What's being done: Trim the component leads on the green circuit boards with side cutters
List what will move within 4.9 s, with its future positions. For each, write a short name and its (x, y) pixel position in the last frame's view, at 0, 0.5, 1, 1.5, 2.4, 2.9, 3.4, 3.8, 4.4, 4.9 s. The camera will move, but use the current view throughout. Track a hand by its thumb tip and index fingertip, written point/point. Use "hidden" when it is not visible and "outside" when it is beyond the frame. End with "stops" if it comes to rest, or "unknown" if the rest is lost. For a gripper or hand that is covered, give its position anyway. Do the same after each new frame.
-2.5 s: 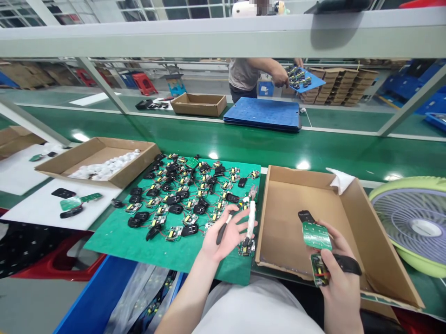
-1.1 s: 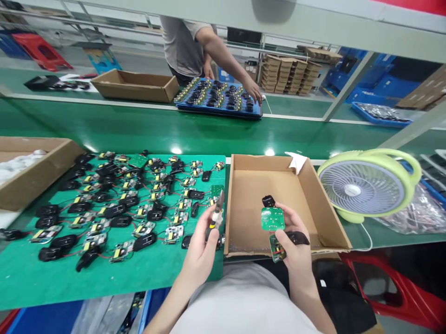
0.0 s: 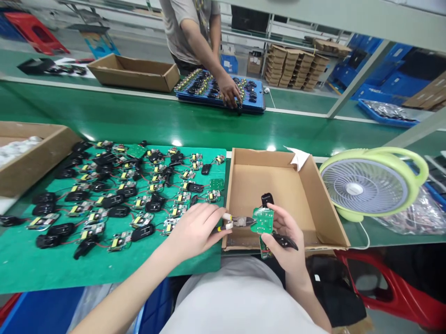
side cutters with taped handles: (230, 223) (230, 225) (230, 225) (231, 221) (233, 223) (234, 225) (234, 224) (229, 216) (194, 202) (209, 205)
green circuit board with black plug: (266, 247) (266, 248) (266, 248) (265, 248) (266, 252) (266, 253) (266, 252) (266, 252) (275, 245) (275, 245)
left hand: (229, 228)/(229, 215) (233, 233)/(228, 217) (234, 232)/(226, 219) (232, 226)/(226, 213) (230, 224)/(228, 213) (230, 225)/(227, 217) (229, 223)/(227, 219) (227, 218)/(223, 214) (194, 208)/(198, 206) (193, 222)/(210, 208)
right hand: (260, 231)/(266, 207) (261, 233)/(266, 208) (262, 233)/(267, 208) (261, 233)/(268, 209) (262, 237)/(269, 211) (261, 237)/(268, 211) (261, 236)/(267, 211) (261, 234)/(266, 211) (272, 220)/(270, 208) (272, 221)/(269, 208)

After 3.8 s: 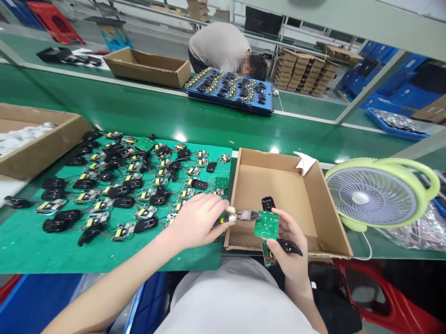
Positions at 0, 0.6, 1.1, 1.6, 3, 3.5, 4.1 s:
side cutters with taped handles: (233, 215) (199, 198) (215, 203) (219, 200) (233, 204) (231, 206) (227, 205)
green circuit board with black plug: (267, 225) (272, 219) stops
green circuit board with black plug: (268, 254) (278, 248) stops
left hand: (231, 217)/(227, 212) (199, 204)/(203, 203) (199, 218)/(215, 206) (209, 205)/(225, 205) (231, 228)/(238, 207) (229, 223)/(234, 206) (231, 224)/(230, 221)
right hand: (264, 236)/(270, 213) (277, 223)/(274, 210) (276, 223)/(273, 210) (275, 225)/(275, 210) (271, 232)/(274, 213) (277, 229)/(273, 215) (272, 228)/(273, 213)

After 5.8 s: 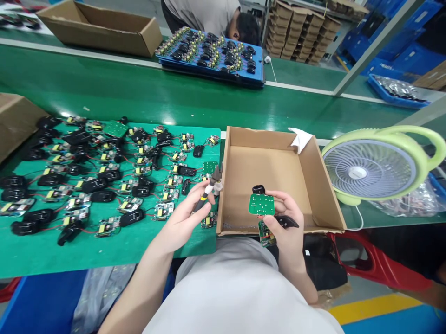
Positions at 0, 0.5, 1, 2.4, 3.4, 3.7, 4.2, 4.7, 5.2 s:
side cutters with taped handles: (210, 189) (206, 197) (223, 212) (219, 212) (220, 211) (219, 210) (219, 214) stops
green circuit board with black plug: (262, 204) (260, 205) (253, 207) (250, 207) (250, 205) (252, 207) (252, 212) stops
green circuit board with black plug: (266, 233) (260, 232) (263, 226) (261, 224) (261, 224) (261, 226) (256, 239) (257, 243) (258, 243)
left hand: (213, 204)/(215, 205) (206, 206)/(211, 209) (211, 219)/(214, 219) (201, 218)/(204, 217) (202, 211)/(203, 217) (202, 212)/(203, 214) (203, 214)/(201, 214) (202, 213)/(201, 214) (203, 214)/(199, 218)
right hand: (260, 214)/(267, 195) (255, 216)/(267, 195) (246, 220)/(261, 197) (244, 220)/(258, 199) (244, 218)/(257, 199) (245, 221)/(258, 198) (248, 225)/(258, 200) stops

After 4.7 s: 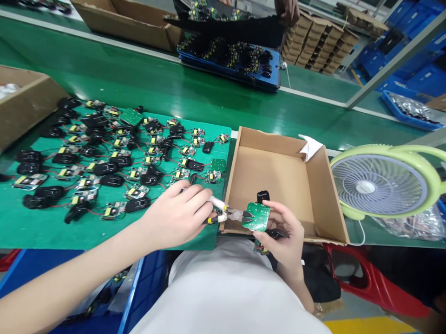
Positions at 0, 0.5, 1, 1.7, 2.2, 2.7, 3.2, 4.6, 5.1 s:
side cutters with taped handles: (223, 212) (223, 213) (223, 213) (223, 215) (224, 214) (210, 184) (231, 191) hidden outside
green circuit board with black plug: (256, 217) (257, 217) (257, 217) (256, 219) (256, 218) (267, 212) (255, 216) hidden outside
green circuit board with black plug: (261, 245) (261, 245) (262, 246) (262, 247) (262, 247) (270, 247) (260, 253) hidden (274, 213)
left hand: (208, 209)/(206, 210) (209, 210)/(204, 214) (210, 209)/(206, 211) (210, 211)/(205, 216) (209, 210)/(206, 214) (216, 202)/(222, 216) (252, 225)/(234, 227) unknown
right hand: (251, 231)/(263, 204) (251, 230)/(263, 204) (253, 229)/(263, 204) (253, 232)/(261, 205) (253, 230)/(261, 205) (265, 222)/(270, 201) (248, 230)/(263, 201) unknown

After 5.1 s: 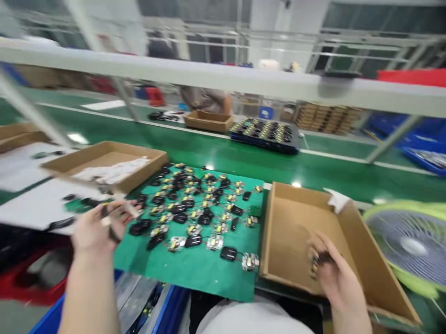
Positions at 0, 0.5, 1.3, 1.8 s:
side cutters with taped handles: (108, 206) (222, 213) (246, 219) (252, 216)
green circuit board with black plug: (315, 263) (324, 255) (335, 270) (341, 275)
left hand: (105, 197)/(128, 198) (215, 218)/(223, 219) (242, 214)/(254, 209) (244, 211)/(259, 215)
right hand: (325, 247)/(316, 237) (329, 252)/(329, 245) (358, 254)/(332, 245) (350, 261)/(341, 256)

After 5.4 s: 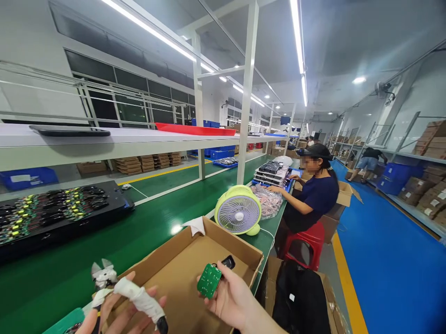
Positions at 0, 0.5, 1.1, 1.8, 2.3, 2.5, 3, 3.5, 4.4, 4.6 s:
side cutters with taped handles: hidden hidden (129, 291) (160, 288) (176, 292) (180, 292) (192, 290) (196, 291) (198, 288) (201, 288)
green circuit board with black plug: (209, 281) (209, 268) (213, 272) (213, 268) (216, 266) (217, 266) (214, 267) (217, 263) stops
right hand: (215, 257)/(207, 271) (220, 259)/(211, 259) (220, 263)/(208, 270) (217, 262)/(209, 264) unknown

